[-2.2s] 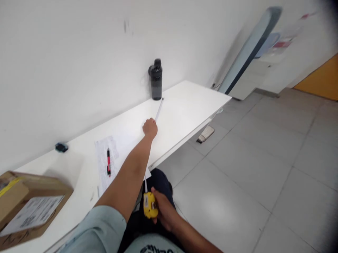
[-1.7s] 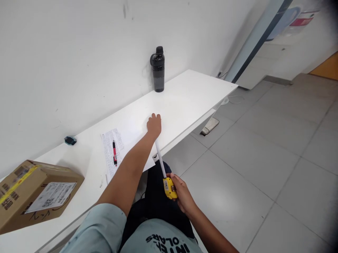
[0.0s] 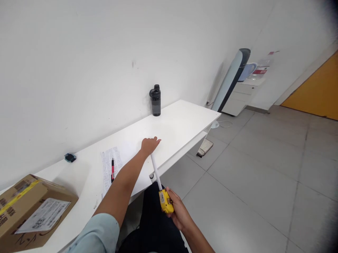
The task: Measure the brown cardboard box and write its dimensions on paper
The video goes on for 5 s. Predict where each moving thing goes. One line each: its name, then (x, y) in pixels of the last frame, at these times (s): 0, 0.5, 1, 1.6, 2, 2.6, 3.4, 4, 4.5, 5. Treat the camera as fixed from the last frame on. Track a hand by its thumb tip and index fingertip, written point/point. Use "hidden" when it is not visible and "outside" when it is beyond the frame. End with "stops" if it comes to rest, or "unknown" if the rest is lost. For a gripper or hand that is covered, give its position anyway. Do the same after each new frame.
yellow tape measure: (166, 202) (167, 210) (162, 224) outside outside outside (40, 180) (41, 198) outside (59, 188)
brown cardboard box with yellow tape: (33, 212) (33, 212) (33, 212) (33, 212) (33, 212) (33, 212) (33, 212) (35, 228) outside outside
left hand: (160, 141)/(156, 143) (160, 146)/(157, 149) (158, 142)/(153, 148) (111, 194)/(115, 200) outside outside outside outside outside outside
right hand: (166, 187)/(163, 193) (166, 191)/(162, 199) (160, 207)/(152, 194) outside outside outside (64, 173)/(49, 172) (56, 190)/(34, 194) outside (72, 182)/(62, 184)

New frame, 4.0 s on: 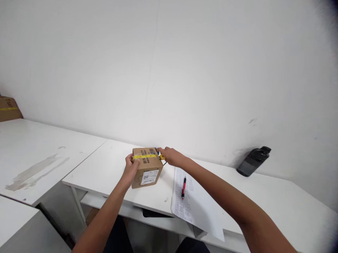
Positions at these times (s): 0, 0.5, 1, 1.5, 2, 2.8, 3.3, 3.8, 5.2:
yellow tape measure: (162, 156) (155, 160) (176, 159) (167, 158) (181, 198) (161, 168) (188, 244) outside outside
brown cardboard box with yellow tape: (147, 167) (149, 167) (149, 167) (149, 167) (149, 167) (149, 167) (153, 160) (171, 185) (171, 185)
left hand: (138, 158)/(133, 154) (155, 155)/(151, 159) (134, 157)/(128, 158) (141, 158)/(136, 159) (146, 136)/(144, 142) (153, 140)/(148, 145) (176, 189)/(173, 174) (104, 164)/(115, 161) (136, 150)/(129, 155)
right hand: (167, 158)/(158, 151) (155, 161)/(147, 155) (179, 162)/(173, 158) (170, 160)/(164, 158) (174, 194)/(181, 183) (158, 168)/(162, 162) (184, 241)/(187, 230) (201, 246)/(198, 241) outside

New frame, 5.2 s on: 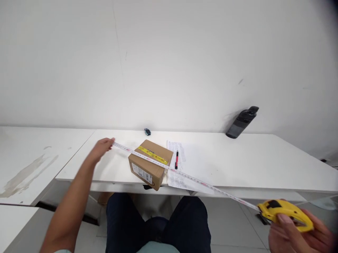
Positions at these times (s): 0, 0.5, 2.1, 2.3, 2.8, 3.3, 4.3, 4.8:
yellow tape measure: (285, 215) (186, 169) (154, 226) (156, 225) (148, 227) (158, 156) (159, 146) (159, 146)
red and black pen: (176, 160) (176, 160) (176, 160) (176, 160) (171, 153) (174, 139) (180, 158) (179, 160)
white paper with handwriting: (187, 167) (187, 167) (187, 167) (187, 167) (187, 167) (175, 167) (169, 173) (169, 173)
left hand: (118, 138)/(112, 145) (148, 150)/(144, 154) (160, 225)/(159, 231) (159, 221)/(158, 221) (155, 234)/(144, 214) (165, 155)/(155, 151) (165, 148)/(156, 142) (165, 149)/(155, 142)
right hand: (274, 210)/(297, 209) (180, 170)/(185, 163) (188, 181)/(187, 173) (173, 182)/(167, 175) (171, 153)/(171, 149) (173, 144)/(172, 142) (169, 155)/(169, 164) (167, 158)/(169, 165)

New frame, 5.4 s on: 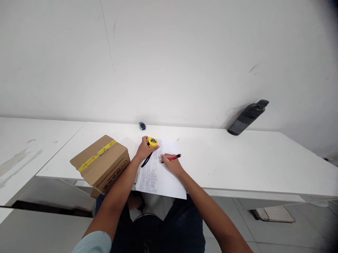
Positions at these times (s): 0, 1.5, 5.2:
yellow tape measure: (152, 142) (152, 142) (158, 204)
red and black pen: (173, 157) (174, 156) (163, 158)
left hand: (158, 146)/(149, 137) (158, 146)/(149, 138) (93, 149)/(90, 150)

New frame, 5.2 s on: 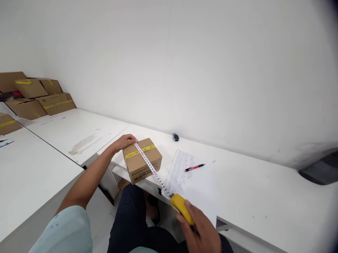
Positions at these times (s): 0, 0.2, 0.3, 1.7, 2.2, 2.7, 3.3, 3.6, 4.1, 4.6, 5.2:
yellow tape measure: (182, 209) (157, 172) (155, 167) (143, 201) (154, 184) (147, 179) (155, 176) (159, 169) (160, 162) (159, 159) (160, 154)
brown cardboard box with yellow tape: (143, 160) (143, 160) (143, 160) (143, 160) (143, 160) (153, 162) (162, 159) (165, 153) (170, 150) stops
left hand: (139, 141)/(136, 141) (142, 142)/(139, 141) (143, 143)/(140, 142) (160, 139)/(155, 141) (160, 142)/(159, 141) (165, 141)/(157, 141) (164, 137)/(161, 140) (164, 134)/(162, 137) (171, 129)/(167, 131) (174, 132)/(171, 134) (175, 132)/(172, 133)

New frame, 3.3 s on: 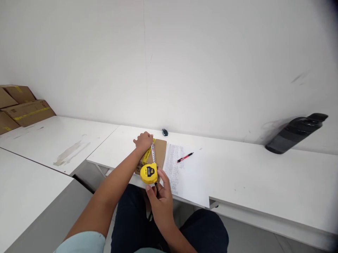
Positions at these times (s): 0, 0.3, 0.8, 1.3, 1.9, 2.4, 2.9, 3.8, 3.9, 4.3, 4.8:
yellow tape measure: (149, 174) (152, 166) (152, 159) (151, 157) (151, 152) (144, 152) (148, 155) (148, 151) (149, 153) (149, 165) (147, 167)
brown cardboard box with yellow tape: (153, 156) (156, 150) (160, 146) stops
left hand: (153, 135)/(151, 139) (153, 132)/(152, 136) (159, 127)/(156, 129) (162, 129)/(159, 131) stops
right hand: (151, 186)/(156, 171) (158, 174)/(156, 166) (147, 162)/(151, 162) (153, 164)/(144, 174) (152, 159)/(154, 149) (142, 160)/(147, 153) unknown

